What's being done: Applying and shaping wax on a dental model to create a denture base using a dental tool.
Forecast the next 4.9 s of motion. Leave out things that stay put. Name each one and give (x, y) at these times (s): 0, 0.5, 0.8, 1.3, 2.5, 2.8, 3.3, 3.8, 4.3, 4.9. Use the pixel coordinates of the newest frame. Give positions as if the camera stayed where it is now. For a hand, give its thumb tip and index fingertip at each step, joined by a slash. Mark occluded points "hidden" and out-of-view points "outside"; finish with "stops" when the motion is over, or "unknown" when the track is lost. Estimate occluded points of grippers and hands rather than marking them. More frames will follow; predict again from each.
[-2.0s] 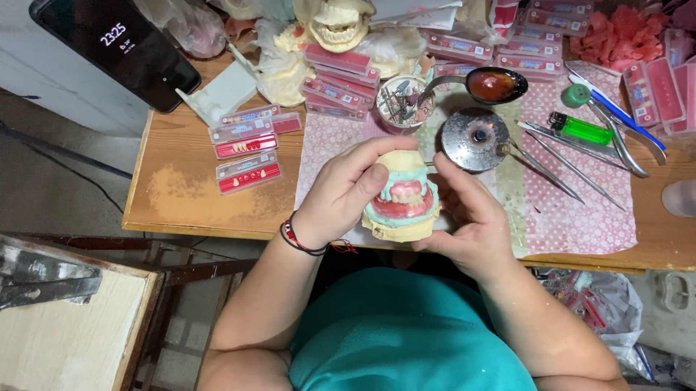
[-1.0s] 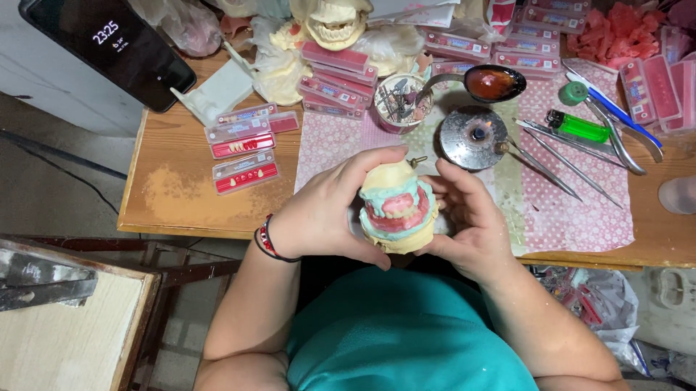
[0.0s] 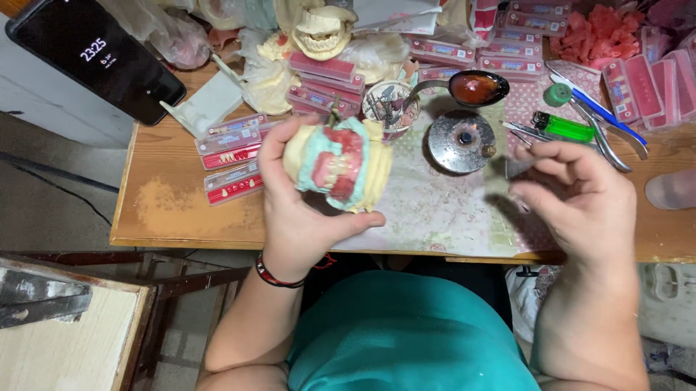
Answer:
dental model on articulator: (338, 165) (391, 172) (395, 177) stops
metal wax carving tool: (520, 187) (537, 148) (536, 148) (540, 148) (542, 149) (539, 150) (535, 152) (500, 189) (491, 196) (490, 190)
left hand: (381, 221)/(296, 125) (416, 225)/(353, 134) (418, 227)/(363, 141) (422, 230)/(366, 144) stops
right hand: (511, 192)/(533, 152) (540, 143)/(516, 134) (541, 145)/(519, 137) (545, 144)/(525, 140) (545, 148)/(526, 142) (543, 147)/(525, 142) (544, 147)/(524, 141) (517, 194)/(498, 189) (504, 204)/(488, 195) (508, 194)/(490, 189)

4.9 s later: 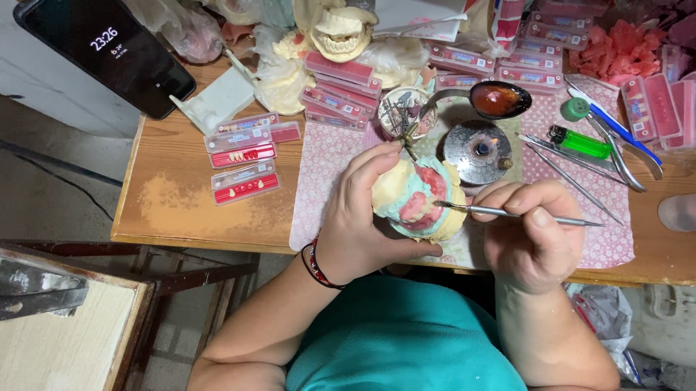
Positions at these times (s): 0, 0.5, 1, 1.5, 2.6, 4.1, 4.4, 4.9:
metal wax carving tool: (519, 214) (514, 208) (514, 206) (581, 135) (511, 213) (524, 240) (536, 247) (530, 198)
right hand: (532, 216)/(512, 209) (534, 208)/(510, 203) (536, 204)/(508, 200) (594, 125)/(570, 121) (525, 216)/(504, 206) (532, 249)/(510, 235) (532, 251)/(514, 235) (549, 199)/(523, 191)

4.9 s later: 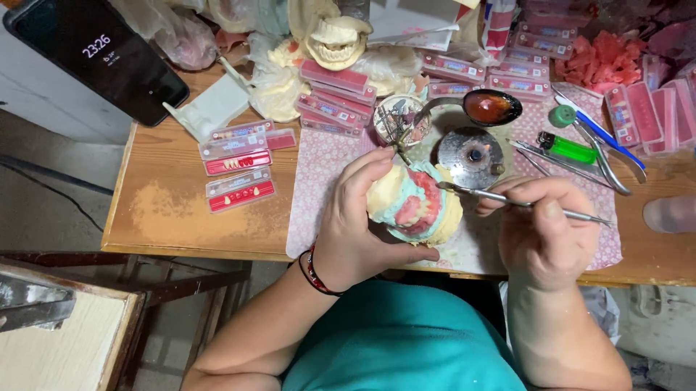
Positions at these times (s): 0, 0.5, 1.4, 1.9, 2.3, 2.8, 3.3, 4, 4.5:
metal wax carving tool: (523, 203) (517, 208) (512, 222) (511, 222) (516, 220) (532, 214) (518, 234) (548, 233) (577, 160)
right hand: (542, 204)/(516, 196) (534, 208)/(508, 202) (527, 233)/(503, 218) (527, 233)/(504, 220) (536, 230)/(511, 215) (553, 220)/(525, 208) (535, 246)/(511, 231) (552, 232)/(530, 227) (578, 153)/(567, 147)

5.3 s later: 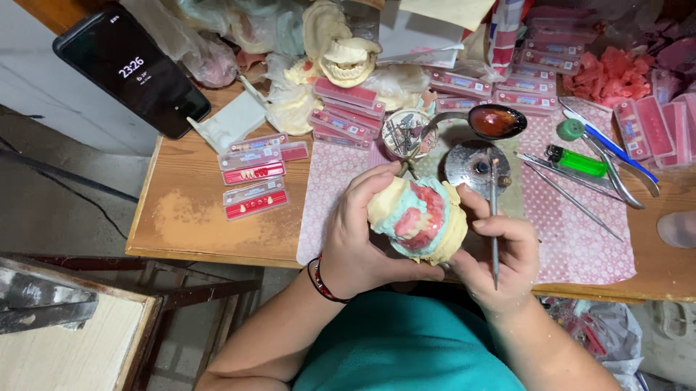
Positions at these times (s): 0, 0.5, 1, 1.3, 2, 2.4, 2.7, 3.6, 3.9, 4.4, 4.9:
metal wax carving tool: (494, 223) (493, 224) (493, 224) (494, 224) (533, 200) (545, 244) (509, 261) (504, 258) (506, 259) (523, 245) (567, 181)
right hand: (456, 258)/(481, 230) (455, 259)/(480, 233) (456, 260)/(481, 234) (456, 260)/(481, 234) (534, 190)/(518, 179) (539, 241)/(536, 233) (509, 268)/(504, 259) (504, 271)/(499, 255) (508, 269)/(501, 256) (532, 260)/(527, 247) (562, 174)/(558, 164)

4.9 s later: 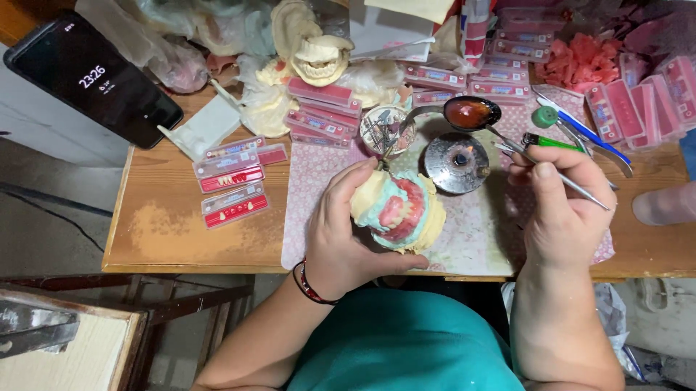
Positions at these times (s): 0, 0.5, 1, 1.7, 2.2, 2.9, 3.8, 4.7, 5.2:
dental model on articulator: (397, 211) (404, 211) (412, 213) (398, 216) (383, 209) stops
metal wax carving tool: (546, 167) (474, 202) (480, 210) (466, 218) (466, 238) (514, 192) (465, 287) (457, 287) (452, 287)
left hand: (423, 262)/(365, 170) (429, 264)/(372, 170) (433, 263)/(387, 165) (405, 272)/(370, 158) (365, 213)/(347, 143) (426, 276)/(398, 222) (410, 238)/(408, 218) (412, 241)/(407, 216) (416, 242)/(406, 217)
right hand: (540, 161)/(536, 151) (435, 255)/(461, 220) (434, 259)/(471, 231) (420, 265)/(453, 231) (416, 268)/(455, 216) (507, 192)/(505, 167) (425, 265)/(451, 277) (424, 262)/(443, 276) (420, 258)/(438, 276)

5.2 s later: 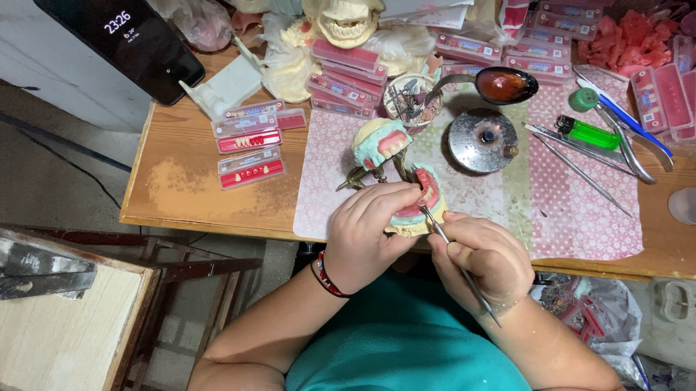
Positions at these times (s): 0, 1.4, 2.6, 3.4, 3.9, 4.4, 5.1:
metal wax carving tool: (461, 265) (503, 249) (574, 216) (536, 226) (535, 229) (538, 227) (556, 218)
left hand: (427, 217)/(420, 190) (415, 209)/(426, 195) (484, 78)/(487, 64) (402, 198)/(400, 196) (412, 196)/(399, 212) (404, 196)/(406, 205) (505, 43)/(481, 40)
right hand: (430, 234)/(447, 253) (471, 235)/(495, 242) (549, 192)/(570, 203) (508, 202)/(529, 209) (509, 204)/(530, 213) (512, 206)/(535, 214) (530, 200)/(544, 202)

